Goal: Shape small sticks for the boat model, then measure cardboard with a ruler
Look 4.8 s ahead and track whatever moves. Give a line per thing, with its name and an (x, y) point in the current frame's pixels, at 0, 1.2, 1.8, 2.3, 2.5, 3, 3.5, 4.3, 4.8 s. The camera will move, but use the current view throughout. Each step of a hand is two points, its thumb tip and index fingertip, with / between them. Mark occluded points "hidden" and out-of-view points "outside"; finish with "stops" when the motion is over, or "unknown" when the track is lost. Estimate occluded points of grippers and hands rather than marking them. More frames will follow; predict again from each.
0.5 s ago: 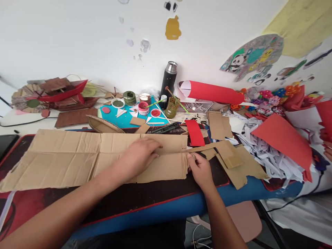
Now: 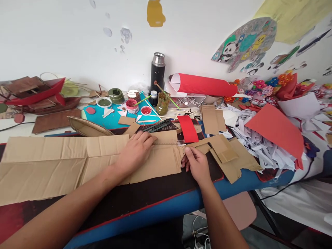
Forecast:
clear plastic ruler: (164, 146) (162, 144) (158, 146) (156, 144) (157, 146) (157, 146) (158, 146) (155, 145) (155, 145)
left hand: (151, 144)/(156, 140) (152, 147)/(157, 147) (144, 167)/(153, 159) (147, 166)/(152, 159) (147, 167)/(151, 158) (148, 166)/(151, 157) (148, 167)/(151, 156) (148, 166)/(151, 156) (148, 165)/(151, 155)
right hand: (186, 146)/(182, 154) (181, 140)/(179, 141) (179, 141)/(181, 144) (176, 141)/(179, 146) (177, 140)/(178, 144) (178, 141)/(177, 141) stops

